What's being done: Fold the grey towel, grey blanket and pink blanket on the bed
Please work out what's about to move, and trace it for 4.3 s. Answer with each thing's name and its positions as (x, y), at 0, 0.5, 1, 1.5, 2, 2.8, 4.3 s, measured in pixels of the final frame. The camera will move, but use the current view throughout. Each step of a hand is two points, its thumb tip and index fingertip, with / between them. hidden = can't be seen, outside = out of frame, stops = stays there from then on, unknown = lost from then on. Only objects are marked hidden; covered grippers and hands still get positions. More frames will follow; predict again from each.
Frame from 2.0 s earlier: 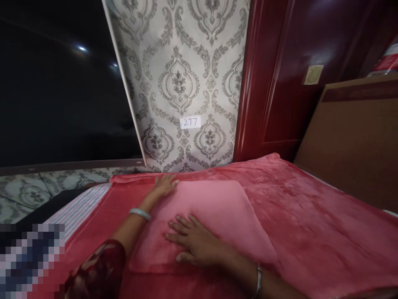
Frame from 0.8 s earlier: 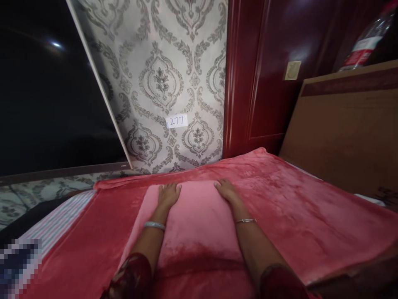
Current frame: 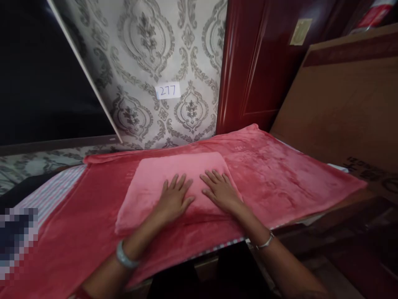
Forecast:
left hand: (189, 191)/(189, 176) (191, 199)/(191, 182) (177, 222)/(180, 204) (175, 226)/(179, 205) (167, 217)/(171, 198) (169, 221)/(168, 201) (150, 230)/(154, 211)
right hand: (202, 188)/(200, 175) (207, 189)/(205, 177) (186, 205)/(176, 193) (225, 179)/(225, 168) (191, 168)/(191, 160) (209, 162)/(212, 156) (168, 163)/(168, 157)

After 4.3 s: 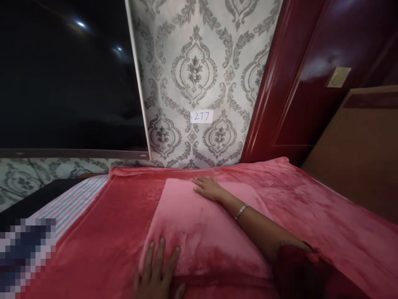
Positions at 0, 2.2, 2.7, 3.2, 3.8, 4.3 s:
folded pink blanket: (208, 226) (217, 227) (219, 229) (217, 195) (214, 226) (211, 227)
left hand: (170, 275)/(177, 249) (163, 235)/(160, 224) (164, 209)/(159, 193) unknown
right hand: (194, 188)/(192, 180) (281, 245)/(273, 223) (290, 238)/(280, 207) (309, 186)/(289, 169) (276, 233)/(263, 213) (270, 218)/(262, 201)

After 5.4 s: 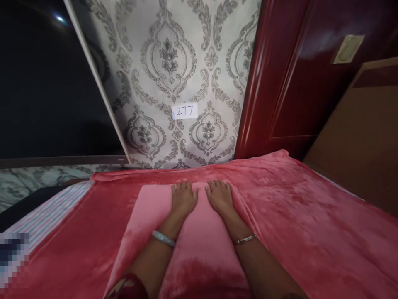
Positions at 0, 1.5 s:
left hand: (196, 189)/(191, 182) (169, 209)/(162, 195)
right hand: (208, 187)/(208, 183) (221, 199)/(223, 187)

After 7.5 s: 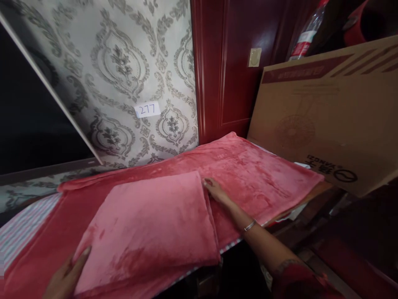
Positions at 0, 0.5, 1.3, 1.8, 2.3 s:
folded pink blanket: (155, 226) (153, 226) (154, 190) (179, 202) (172, 193)
right hand: (202, 181)/(200, 180) (201, 199)/(201, 185) (209, 161)/(207, 147) (219, 183)/(216, 178) (214, 163)/(208, 150)

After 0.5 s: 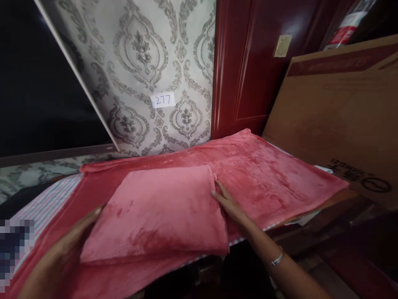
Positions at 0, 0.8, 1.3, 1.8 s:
folded pink blanket: (164, 212) (168, 178) (189, 192) (184, 182)
right hand: (212, 191)/(211, 178) (225, 154)/(223, 140) (231, 177)/(227, 173) (228, 157)/(222, 144)

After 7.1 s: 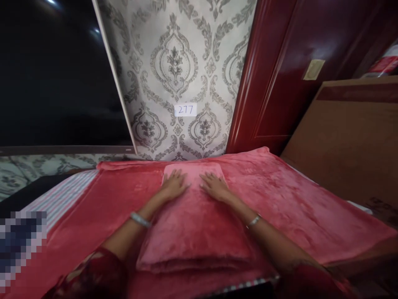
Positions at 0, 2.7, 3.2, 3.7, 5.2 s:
folded pink blanket: (194, 212) (126, 258) (169, 222) (190, 216) (188, 220)
right hand: (200, 187)/(200, 177) (179, 205)/(178, 189) (232, 185)/(228, 169) (235, 207)/(235, 190) (212, 191)/(214, 180)

